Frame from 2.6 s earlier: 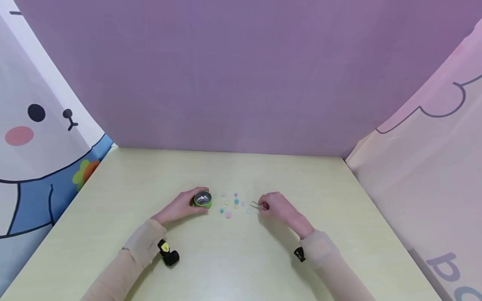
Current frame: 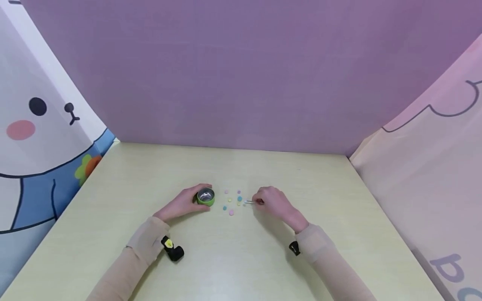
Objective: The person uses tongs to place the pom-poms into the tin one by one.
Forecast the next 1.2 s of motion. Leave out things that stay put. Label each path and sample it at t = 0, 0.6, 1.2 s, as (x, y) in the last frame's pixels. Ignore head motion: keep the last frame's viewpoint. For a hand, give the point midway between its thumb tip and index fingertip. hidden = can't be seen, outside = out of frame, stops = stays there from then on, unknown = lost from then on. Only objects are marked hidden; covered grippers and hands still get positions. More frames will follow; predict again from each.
metal tweezers: (252, 201) (241, 197) (230, 196)
pale blue pom-pom: (245, 203) (233, 199) (222, 197)
right hand: (255, 204) (244, 200) (233, 198)

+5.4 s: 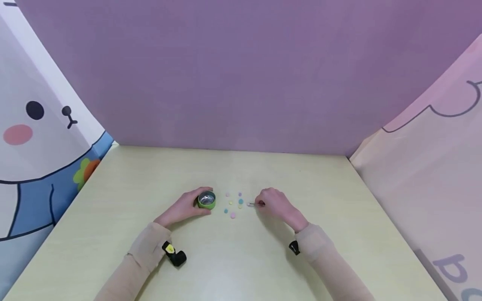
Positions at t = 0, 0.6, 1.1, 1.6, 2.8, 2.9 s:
metal tweezers: (255, 204) (253, 201) (247, 199) (240, 198) (223, 196) (221, 196)
small pale pink pom-pom: (248, 204) (246, 202) (240, 200) (232, 199) (215, 197) (213, 197)
right hand: (259, 208) (260, 204) (253, 202) (244, 201) (228, 199) (227, 199)

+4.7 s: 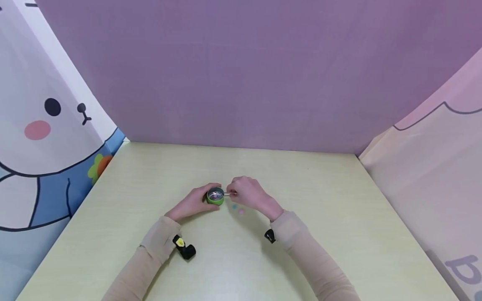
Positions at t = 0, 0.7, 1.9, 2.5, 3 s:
metal tweezers: (227, 194) (238, 194) (253, 202) stops
right hand: (231, 197) (240, 197) (258, 204) stops

